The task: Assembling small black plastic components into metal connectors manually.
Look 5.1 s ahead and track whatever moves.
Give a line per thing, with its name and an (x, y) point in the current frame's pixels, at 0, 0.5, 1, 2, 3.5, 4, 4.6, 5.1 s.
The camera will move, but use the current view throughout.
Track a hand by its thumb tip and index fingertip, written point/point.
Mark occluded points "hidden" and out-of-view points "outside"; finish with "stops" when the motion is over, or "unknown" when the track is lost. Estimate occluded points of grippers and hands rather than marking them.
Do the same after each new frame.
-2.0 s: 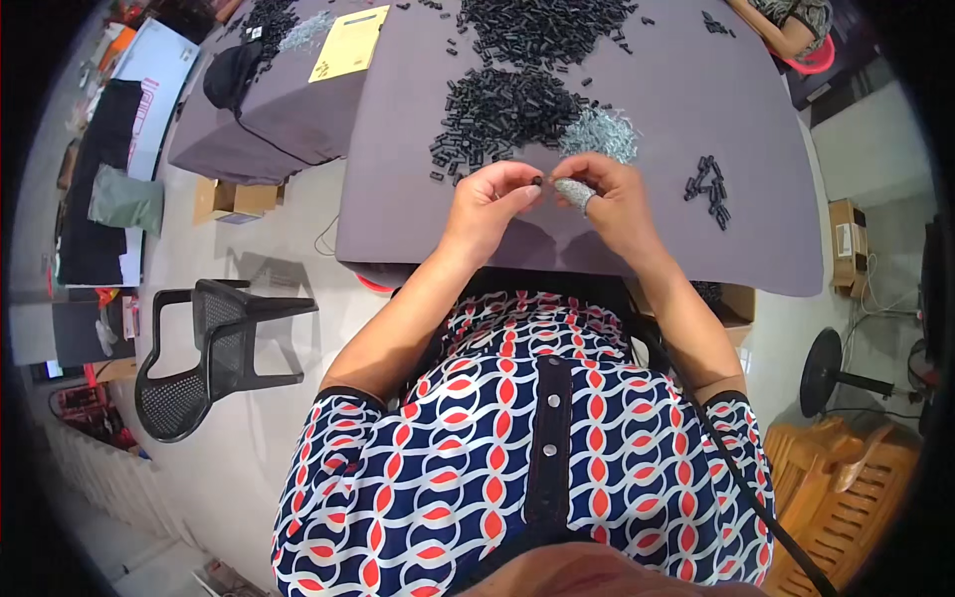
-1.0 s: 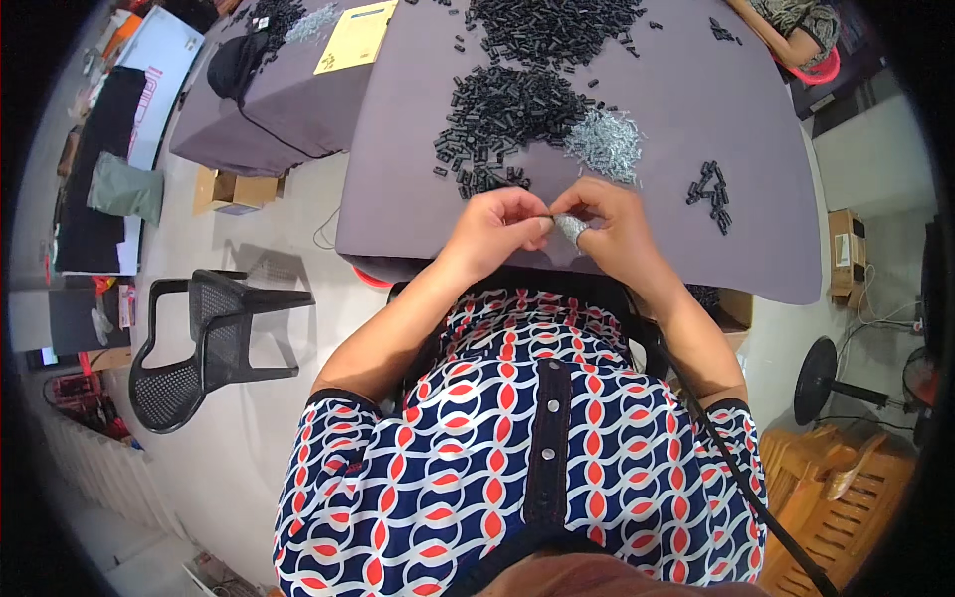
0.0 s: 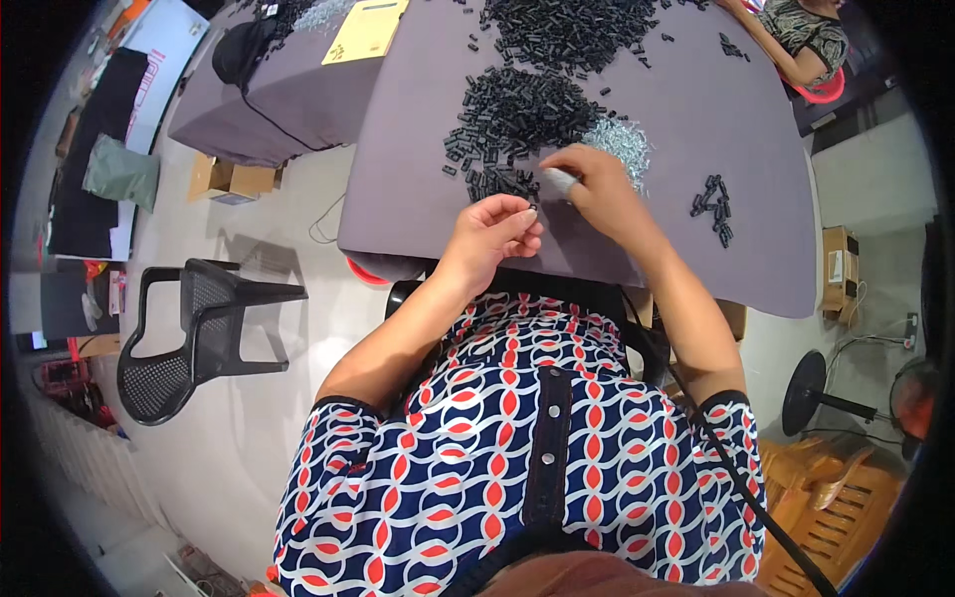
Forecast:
small black plastic sleeve: (533, 209) (520, 203) (532, 211) (554, 224) (573, 229) (638, 206) (704, 184) (704, 184)
small black plastic cap: hidden hidden (550, 166) (552, 216) (564, 230) hidden hidden hidden
left hand: (527, 211)/(530, 209) (517, 205)/(520, 204) (520, 209)/(523, 207) (538, 224)/(544, 218) (549, 212)/(563, 221) (521, 185)/(524, 175) (506, 176)/(513, 165) (511, 190)/(516, 180)
right hand: (560, 179)/(546, 166) (543, 178)/(530, 167) (552, 174)/(550, 170) (560, 221)/(553, 211) (555, 240)/(551, 214) (675, 207)/(690, 173) (611, 188)/(595, 171) (602, 212)/(601, 186)

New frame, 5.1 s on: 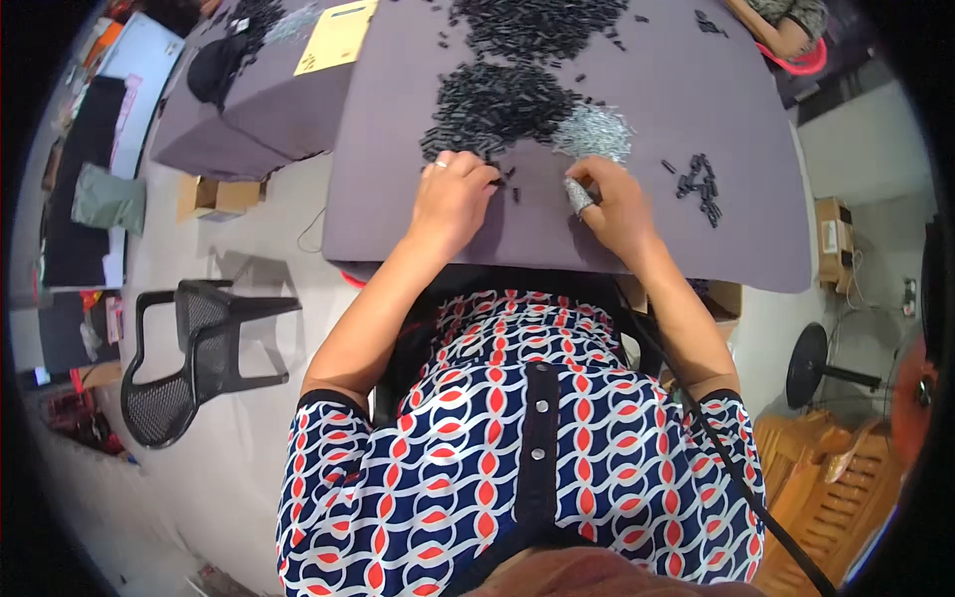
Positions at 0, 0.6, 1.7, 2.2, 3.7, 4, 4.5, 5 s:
small black plastic sleeve: hidden (497, 163) (535, 201) (531, 196) (522, 215) (496, 201) (511, 204) (529, 216)
small black plastic cap: hidden hidden hidden hidden hidden hidden (514, 191) (534, 212)
left hand: (489, 187)/(493, 176) (492, 171)/(486, 163) (527, 205)/(534, 201) (525, 199)/(533, 192) (511, 215)/(518, 213) (486, 204)/(493, 201) (502, 206)/(510, 202) (522, 216)/(529, 218)
right hand: (583, 202)/(581, 175) (667, 156)/(665, 143) (556, 207)/(546, 197) (554, 211)/(548, 201) (545, 211)/(528, 195) (524, 168)/(507, 162) (530, 194)/(522, 180) (544, 217)/(535, 209)

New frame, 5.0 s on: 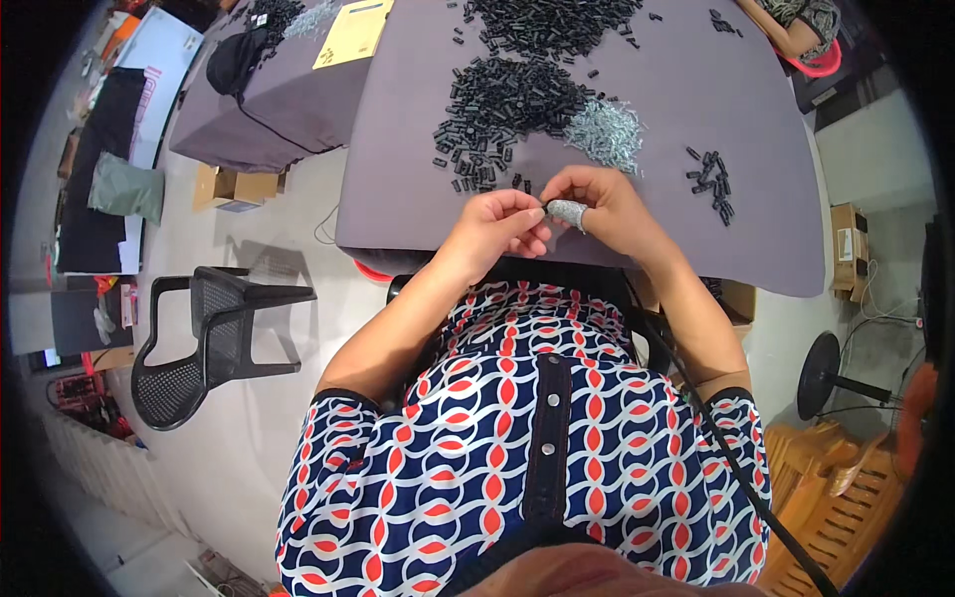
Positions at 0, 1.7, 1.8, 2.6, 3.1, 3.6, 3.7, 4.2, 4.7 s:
left hand: (535, 208)/(542, 211) (546, 207)/(553, 209) (546, 207)/(554, 210) (504, 184)/(505, 175) (513, 186)/(517, 176) (477, 184)/(477, 175) (482, 187)/(482, 180) (486, 194)/(485, 186) (491, 181)/(493, 176)
right hand: (556, 210)/(547, 202) (549, 222)/(549, 197) (549, 220)/(551, 198) (661, 181)/(671, 154) (597, 177)/(592, 147) (604, 189)/(579, 160) (609, 191)/(582, 163) (590, 175)/(576, 155) (574, 156)/(570, 148)

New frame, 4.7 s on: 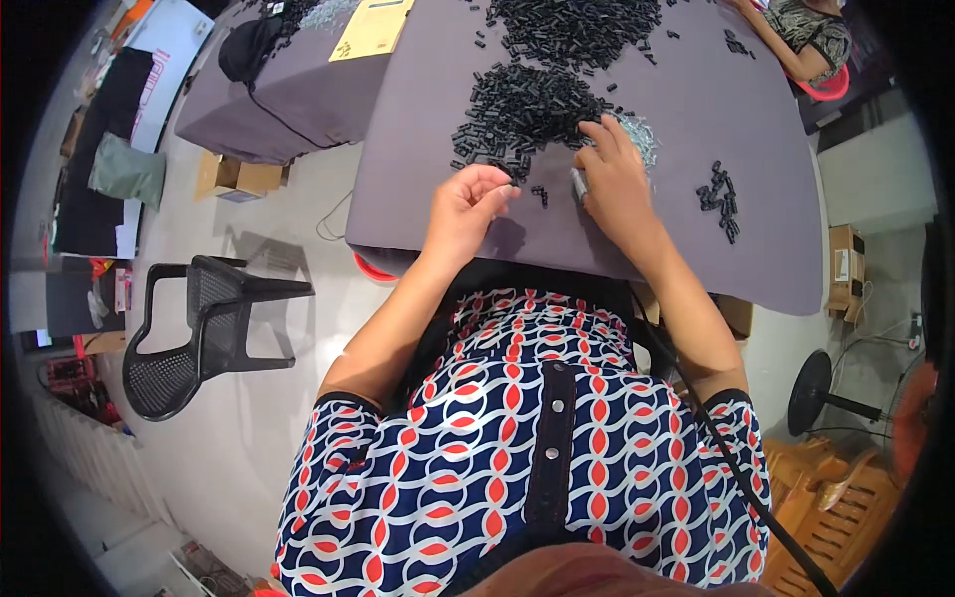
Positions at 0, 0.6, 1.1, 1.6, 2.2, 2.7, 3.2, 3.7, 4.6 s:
small black plastic sleeve: hidden hidden hidden hidden (560, 194) (557, 240) (553, 242) (549, 244) (552, 221)
small silver metal connector: (578, 184) (576, 201) (575, 204) (575, 202) (561, 202) hidden hidden hidden hidden
left hand: (508, 187)/(510, 182) (510, 161)/(508, 157) (511, 153)/(507, 143) (535, 172)/(533, 160) (555, 209)/(557, 184) (556, 249)/(556, 213) (555, 281)/(565, 244) (538, 246)/(545, 247) (547, 224)/(553, 221)
right hand: (589, 167)/(585, 160) (584, 214)/(585, 202) (583, 209)/(585, 201) (582, 213)/(584, 200) (572, 209)/(570, 198) (579, 252)/(562, 232) (578, 284)/(559, 269) (578, 249)/(558, 226) (566, 223)/(563, 214)

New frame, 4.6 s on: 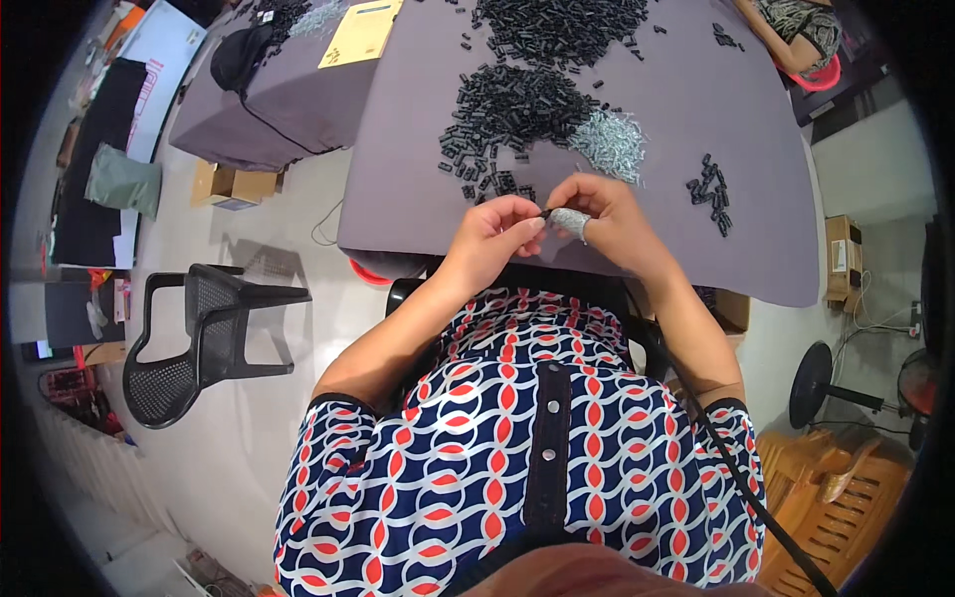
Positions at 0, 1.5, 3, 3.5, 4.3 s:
small black plastic sleeve: (542, 218) (549, 209) (560, 235) (565, 231) hidden
small black plastic cap: (548, 212) (556, 202) hidden (568, 222) hidden
left hand: (536, 221)/(542, 218) (544, 212)/(547, 212) (549, 224)/(568, 229) (555, 224)/(575, 230) (506, 180)/(504, 172)
right hand: (555, 219)/(552, 210) (579, 207)/(561, 175) (550, 244)/(551, 219) (566, 244)/(555, 191) (622, 194)/(610, 167)

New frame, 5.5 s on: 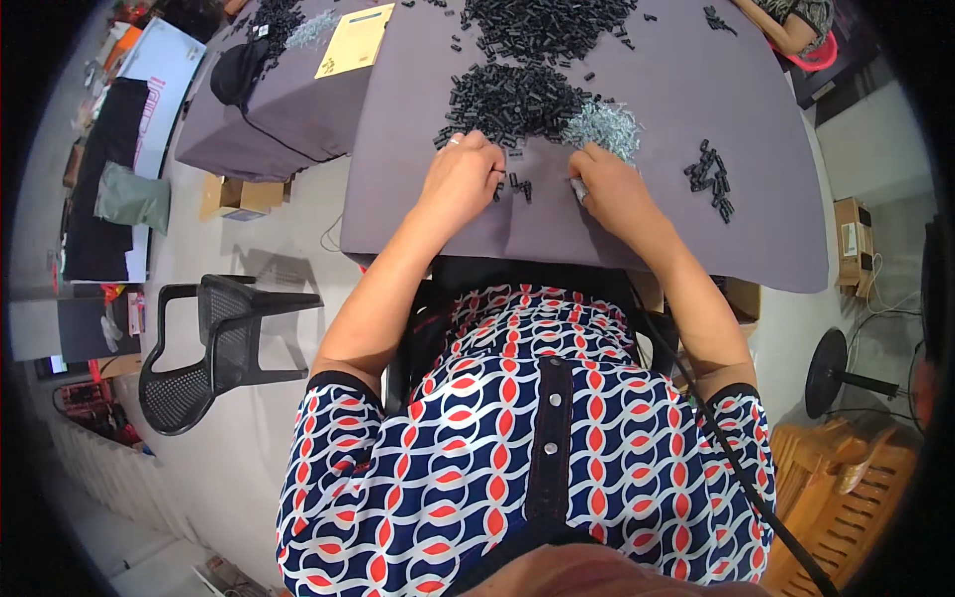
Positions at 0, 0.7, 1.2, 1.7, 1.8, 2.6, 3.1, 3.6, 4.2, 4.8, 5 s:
small black plastic sleeve: hidden (496, 172) (496, 178) (488, 177) (487, 178) (503, 186) (530, 214) (518, 210) (503, 205) (533, 202) (532, 202)
left hand: (495, 171)/(495, 164) (492, 175)/(499, 169) (491, 184)/(497, 173) (482, 183)/(491, 175) (482, 183)/(489, 175) (497, 189)/(503, 182) (525, 219)/(530, 214) (534, 268)/(545, 266) (496, 210)/(502, 204) (525, 205)/(529, 200) (529, 204)/(535, 201)
right hand: (586, 185)/(578, 174) (556, 148)/(538, 135) (540, 144)/(528, 132) (538, 145)/(517, 133) (541, 144)/(521, 134) (554, 165)/(547, 156) (547, 217)/(544, 212) (541, 258)/(541, 247) (545, 191)/(532, 171) (544, 184)/(535, 184) (540, 198)/(534, 192)

